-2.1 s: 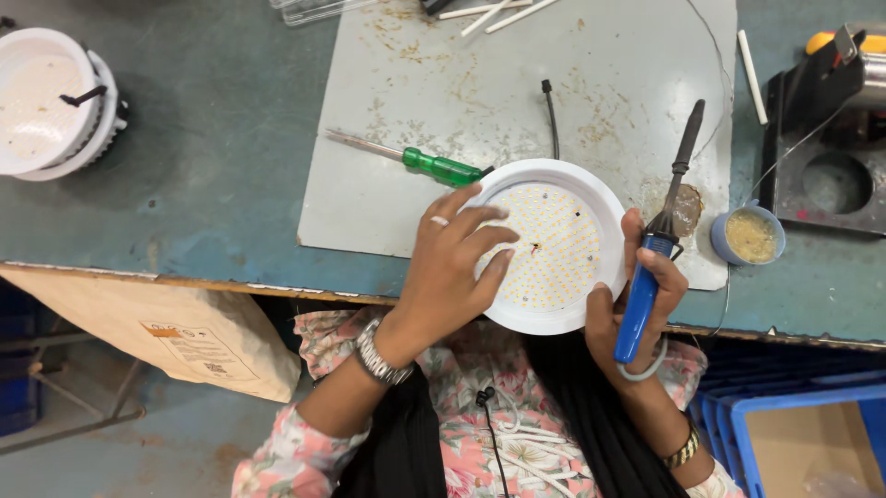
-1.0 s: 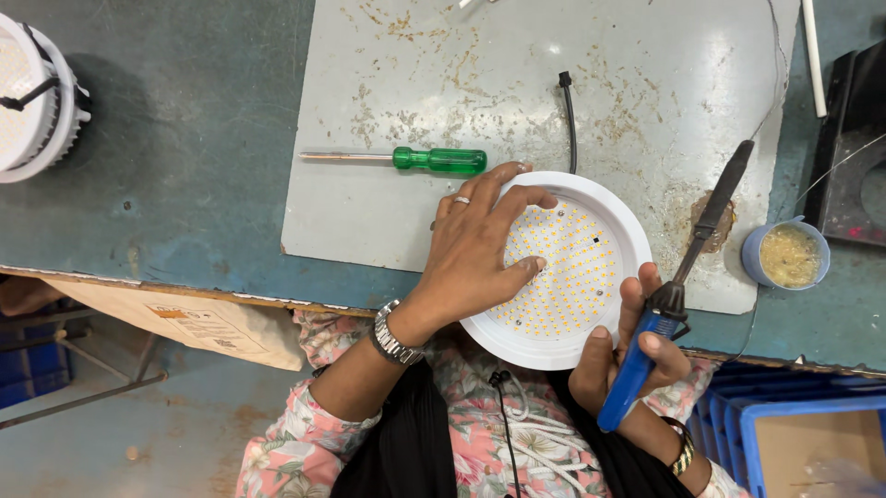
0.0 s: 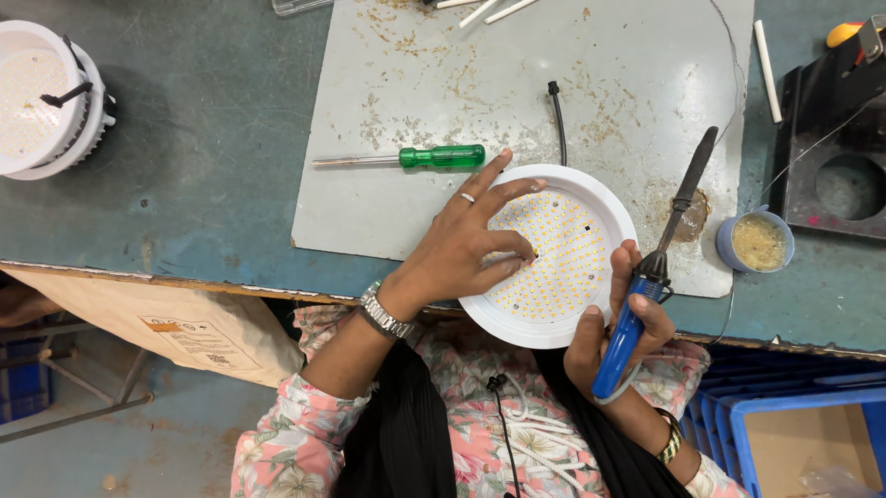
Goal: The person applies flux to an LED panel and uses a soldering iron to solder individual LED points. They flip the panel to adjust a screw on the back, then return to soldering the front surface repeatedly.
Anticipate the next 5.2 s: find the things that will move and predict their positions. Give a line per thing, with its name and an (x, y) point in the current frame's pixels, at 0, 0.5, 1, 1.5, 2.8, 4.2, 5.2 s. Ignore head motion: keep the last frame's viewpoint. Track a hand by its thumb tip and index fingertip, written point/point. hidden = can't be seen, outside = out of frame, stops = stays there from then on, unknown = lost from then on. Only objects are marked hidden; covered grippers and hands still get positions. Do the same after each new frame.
round white LED panel: (543, 256) (544, 255) (544, 255) (543, 256) (521, 263) (540, 256) (543, 254)
blue-handled soldering iron: (651, 271) (650, 269) (649, 271) (648, 272) (862, 235) (857, 239) (624, 218)
small blue flux cup: (756, 242) (756, 242) (756, 242) (756, 242) (756, 242) (717, 249) (560, 255)
left hand: (519, 267)/(522, 262) (522, 274)/(518, 267) (542, 262)/(530, 249) (537, 263)/(523, 258) (511, 269)/(505, 265) (523, 267)/(515, 262) (526, 265)/(517, 259)
right hand: (593, 305)/(628, 299) (592, 303)/(627, 297) (590, 301)/(625, 300) (591, 303)/(624, 300) (700, 261)/(821, 242) (687, 277)/(807, 264) (569, 288)/(590, 255)

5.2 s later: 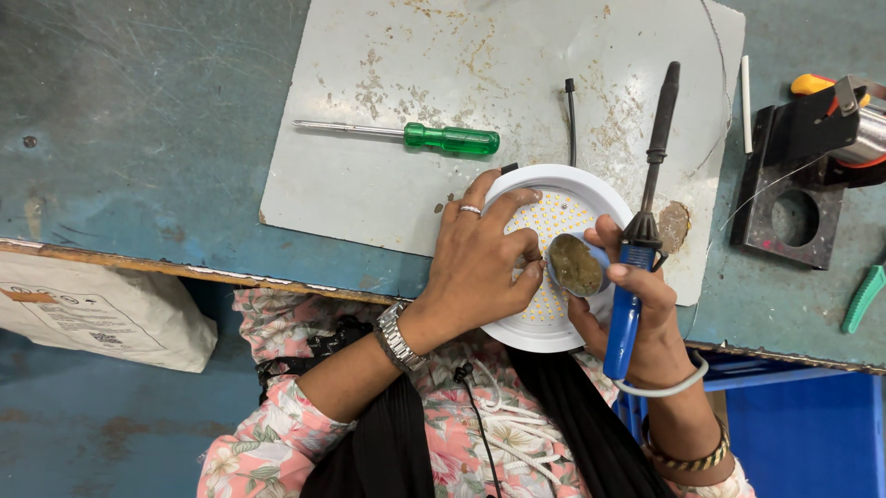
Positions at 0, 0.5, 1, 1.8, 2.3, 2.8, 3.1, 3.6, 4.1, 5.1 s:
blue-handled soldering iron: (641, 235) (652, 241) (650, 241) (777, 269) (851, 289) (828, 276) (845, 307) (829, 293) (712, 316) (669, 303)
small blue flux cup: (577, 264) (584, 272) (580, 275) (659, 276) (736, 272) (718, 269) stops
right hand: (568, 293)/(615, 269) (575, 302)/(626, 275) (573, 306)/(622, 279) (636, 310)/(738, 296) (705, 296)/(826, 302) (690, 290)/(788, 286) (762, 303)/(842, 307) (809, 345)/(842, 308) (726, 313)/(730, 303) (642, 290)/(648, 282)

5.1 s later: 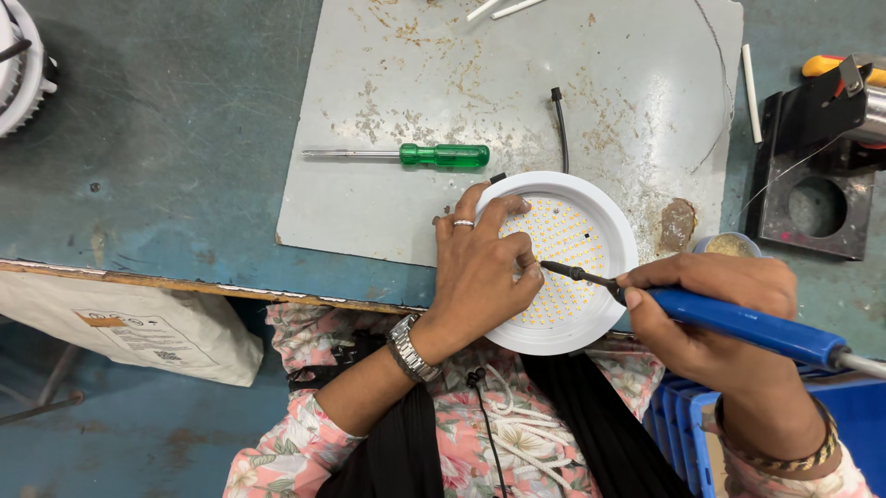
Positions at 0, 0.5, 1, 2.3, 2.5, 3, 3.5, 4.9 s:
round white LED panel: (548, 263) (549, 263) (549, 263) (546, 277) (551, 272) (545, 239) (554, 225) (537, 212)
blue-handled soldering iron: (658, 299) (668, 297) (657, 295) (649, 255) (670, 240) (665, 219) (657, 271) hidden
left hand: (529, 269)/(521, 270) (529, 270)/(521, 270) (531, 269)/(522, 271) (543, 277)/(551, 247) (540, 265)/(542, 239) (533, 253)/(538, 235) (551, 220)/(557, 175) (540, 239)/(540, 221)
right hand: (630, 287)/(636, 279) (645, 282)/(651, 274) (633, 281)/(637, 273) (610, 306)/(637, 273) (603, 292)/(655, 262) (604, 275)/(652, 241) (610, 259)/(633, 216) unknown

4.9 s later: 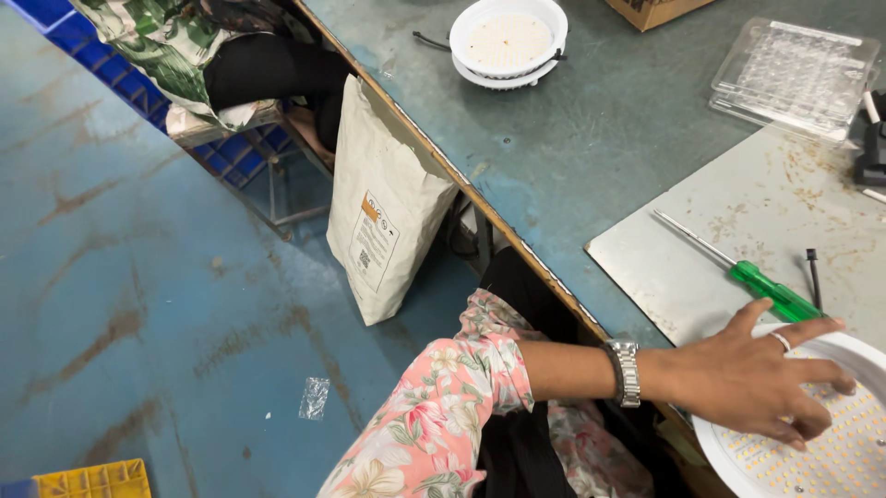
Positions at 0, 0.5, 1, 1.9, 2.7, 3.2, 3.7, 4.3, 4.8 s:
round white LED panel: (806, 422) (795, 380) (812, 469) (793, 468) (767, 453) (786, 464) (803, 469) stops
left hand: (788, 448)/(799, 432) (790, 440)/(827, 421) (761, 445)/(773, 448) (774, 461)/(765, 448) (751, 452)/(759, 446) (769, 454)/(764, 442) (776, 459)/(783, 442) (776, 463)/(776, 447) (776, 466)/(774, 448)

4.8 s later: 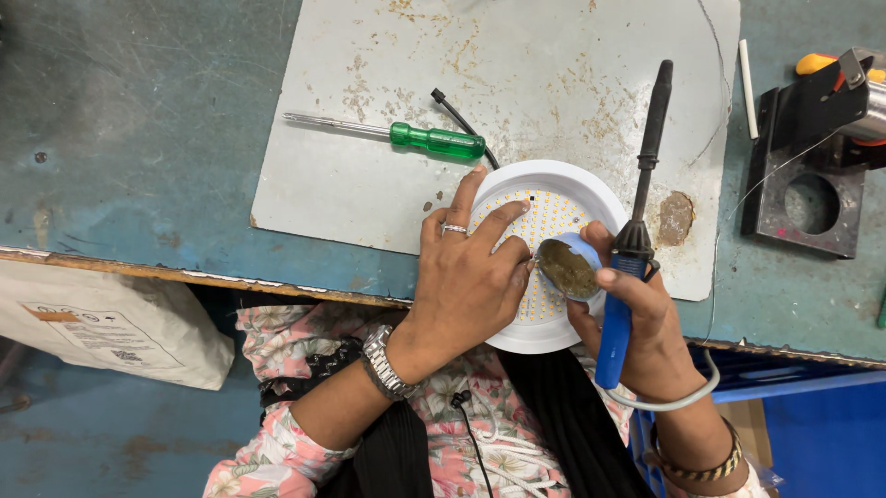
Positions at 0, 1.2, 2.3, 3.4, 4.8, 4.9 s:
round white LED panel: (541, 256) (541, 255) (467, 229) (527, 249) stops
blue-handled soldering iron: (631, 245) (832, 319) (600, 283) (707, 307) (643, 296) (643, 294)
small blue flux cup: (569, 267) (742, 262) stops
left hand: (527, 268)/(518, 256) (522, 262)/(512, 256) (451, 247)/(452, 242) (506, 256)/(498, 253) stops
right hand: (572, 301)/(609, 275) (751, 292)/(836, 298) (569, 307)/(588, 285) (754, 325)/(786, 309) (632, 276)/(642, 268) (629, 274)/(639, 266)

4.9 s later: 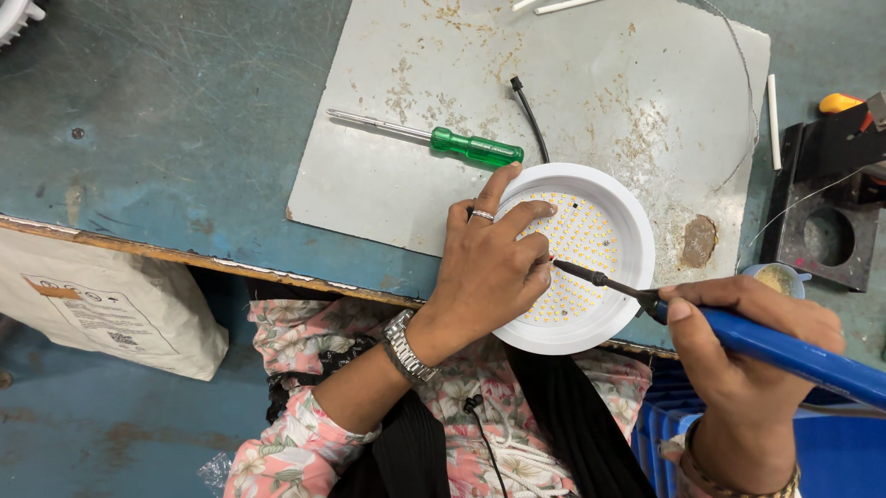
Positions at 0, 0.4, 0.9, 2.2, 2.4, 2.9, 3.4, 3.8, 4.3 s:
round white LED panel: (563, 257) (563, 258) (545, 264) (548, 263) (547, 263) (554, 283) (569, 277) stops
blue-handled soldering iron: (685, 314) (784, 314) outside outside outside (877, 303) (757, 325) (718, 315) (711, 313)
left hand: (543, 266)/(535, 261) (541, 265)/(533, 261) (537, 267)/(530, 263) (540, 268)/(533, 261) (540, 266)/(532, 259) (551, 284)/(542, 276) stops
right hand: (673, 293)/(682, 285) (843, 324)/(828, 323) outside outside outside outside (795, 310)/(788, 315) (722, 291)/(728, 291) (713, 288)/(719, 288)

